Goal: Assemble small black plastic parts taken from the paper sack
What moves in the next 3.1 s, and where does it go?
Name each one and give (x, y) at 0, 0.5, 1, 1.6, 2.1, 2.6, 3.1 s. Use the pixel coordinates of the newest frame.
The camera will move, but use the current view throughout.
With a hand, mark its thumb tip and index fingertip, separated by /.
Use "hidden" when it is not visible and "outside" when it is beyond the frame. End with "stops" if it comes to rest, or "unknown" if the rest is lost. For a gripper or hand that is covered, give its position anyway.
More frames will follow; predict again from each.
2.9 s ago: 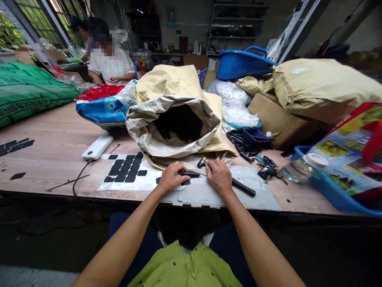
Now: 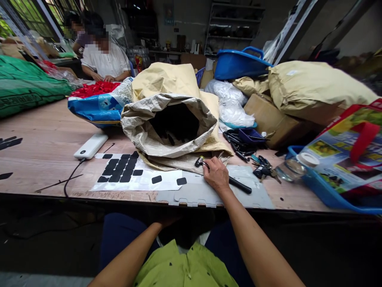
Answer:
small hammer with black handle: (223, 176) (224, 177) (223, 177) (225, 176) (214, 187) (214, 190) (226, 182)
right hand: (205, 165)/(204, 162) (205, 165)/(205, 162) (205, 166)/(205, 163) (206, 164)/(204, 162) (193, 170)/(189, 166) (196, 172)/(192, 168) (207, 166)/(204, 163)

